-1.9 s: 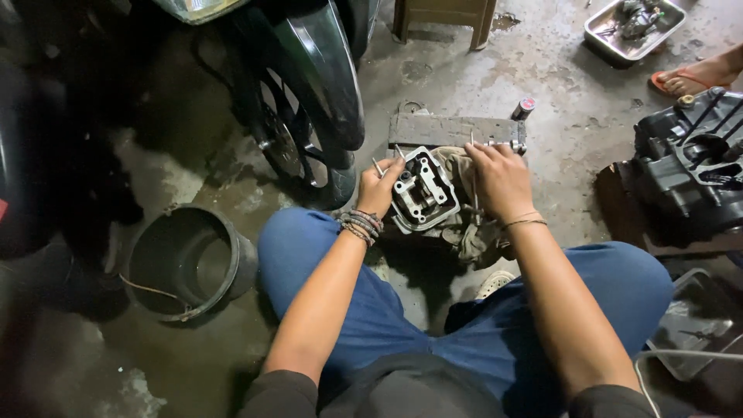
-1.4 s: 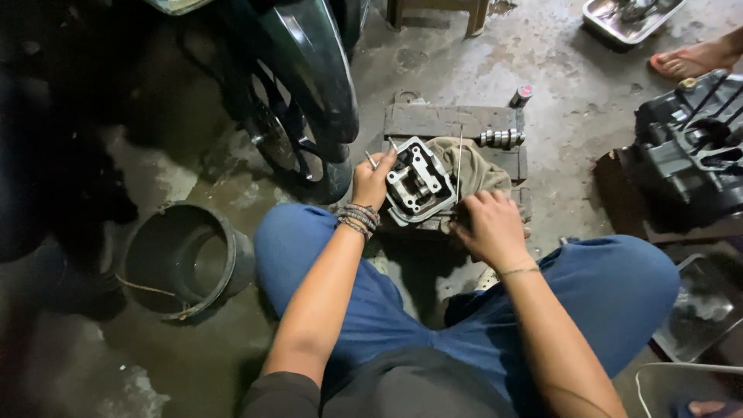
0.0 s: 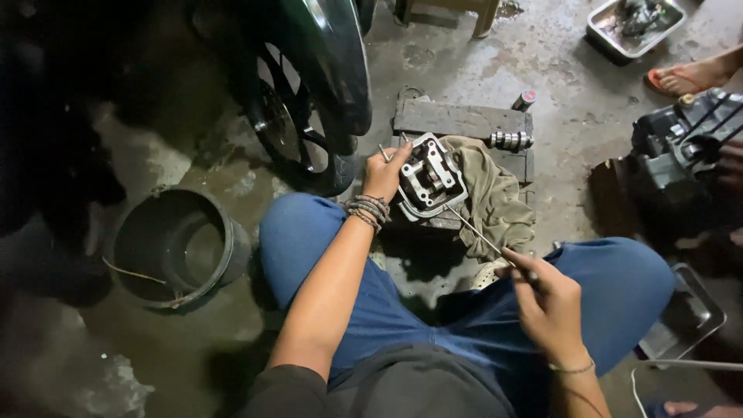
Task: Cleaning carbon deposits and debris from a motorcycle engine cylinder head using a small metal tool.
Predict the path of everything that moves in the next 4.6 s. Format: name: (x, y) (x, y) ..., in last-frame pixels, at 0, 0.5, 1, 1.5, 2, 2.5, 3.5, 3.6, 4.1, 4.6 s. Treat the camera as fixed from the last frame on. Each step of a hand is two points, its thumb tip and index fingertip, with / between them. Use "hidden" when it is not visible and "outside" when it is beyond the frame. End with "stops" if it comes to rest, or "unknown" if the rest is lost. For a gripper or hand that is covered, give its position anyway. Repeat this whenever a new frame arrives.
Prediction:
thin metal scraping tool: (490, 244) (485, 229) (472, 229) (464, 231) (463, 226) (463, 225) (451, 218) (456, 223) (462, 230) (464, 225)
right hand: (516, 277)/(506, 251) (504, 262)/(490, 237) (487, 253)/(474, 230) (482, 258)/(467, 233) (481, 241)/(464, 224) (481, 244)/(467, 227) (464, 236)/(451, 217) (471, 243)/(456, 222) (478, 252)/(466, 230) (477, 240)/(460, 217)

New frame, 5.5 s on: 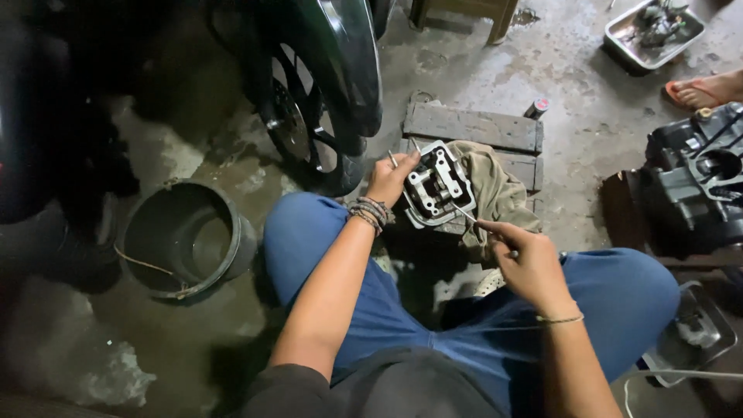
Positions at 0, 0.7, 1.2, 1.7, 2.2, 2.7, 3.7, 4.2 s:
thin metal scraping tool: (481, 225) (476, 225) (475, 219) (466, 230) (465, 235) (469, 234) (475, 235) (466, 236)
left hand: (420, 155)/(417, 166) (415, 159)/(412, 168) (414, 153)/(412, 165) (422, 150)/(420, 162) (414, 150)/(414, 160) (415, 156)/(417, 164) (415, 153)/(418, 151) (416, 155)/(422, 155)
right hand: (499, 246)/(477, 223) (488, 239)/(470, 224) (492, 233)/(471, 218) (473, 251)/(463, 227) (478, 261)/(465, 234) (479, 254)/(465, 232) (492, 260)/(476, 238) (481, 262)/(464, 235)

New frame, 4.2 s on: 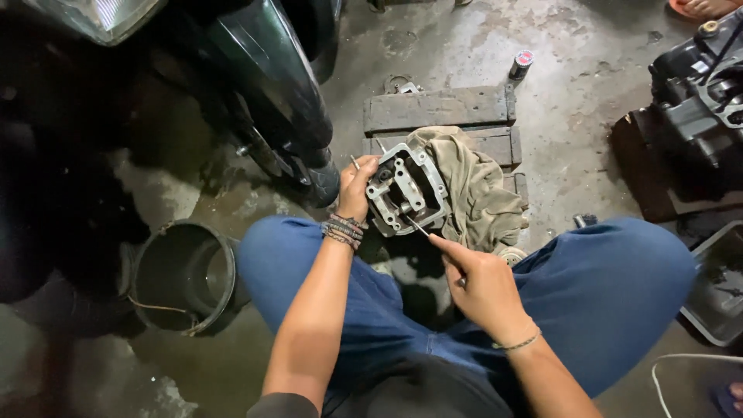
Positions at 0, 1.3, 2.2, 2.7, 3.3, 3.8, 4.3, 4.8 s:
thin metal scraping tool: (433, 240) (450, 245) (430, 245) (411, 230) (412, 231) (413, 232) (408, 218) (408, 219)
left hand: (375, 161)/(384, 158) (379, 169)/(390, 163) (368, 177)/(382, 164) (363, 163)/(375, 158) (362, 162)/(374, 158) (362, 158)/(374, 156) stops
right hand: (453, 265)/(431, 240) (470, 262)/(450, 245) (468, 284)/(441, 249) (435, 266)/(424, 244) (440, 265)/(425, 250) (440, 271)/(430, 254) (435, 261)/(418, 226) (433, 250)/(418, 223)

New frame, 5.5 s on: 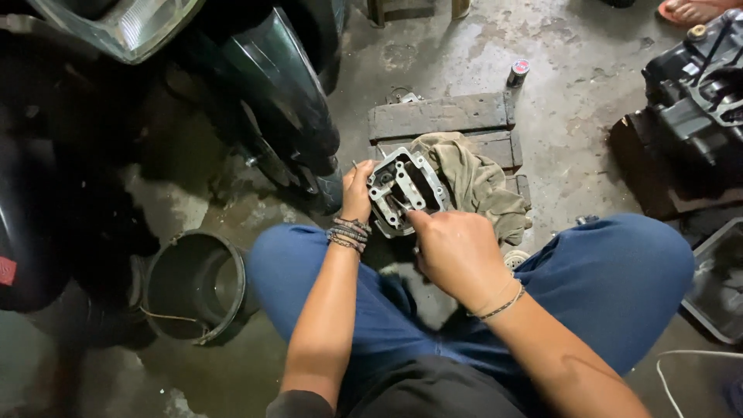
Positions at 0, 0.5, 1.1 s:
thin metal scraping tool: (403, 209) (400, 210) (402, 229)
right hand: (429, 243)/(422, 229) (433, 247)/(417, 223) (429, 274)/(411, 242)

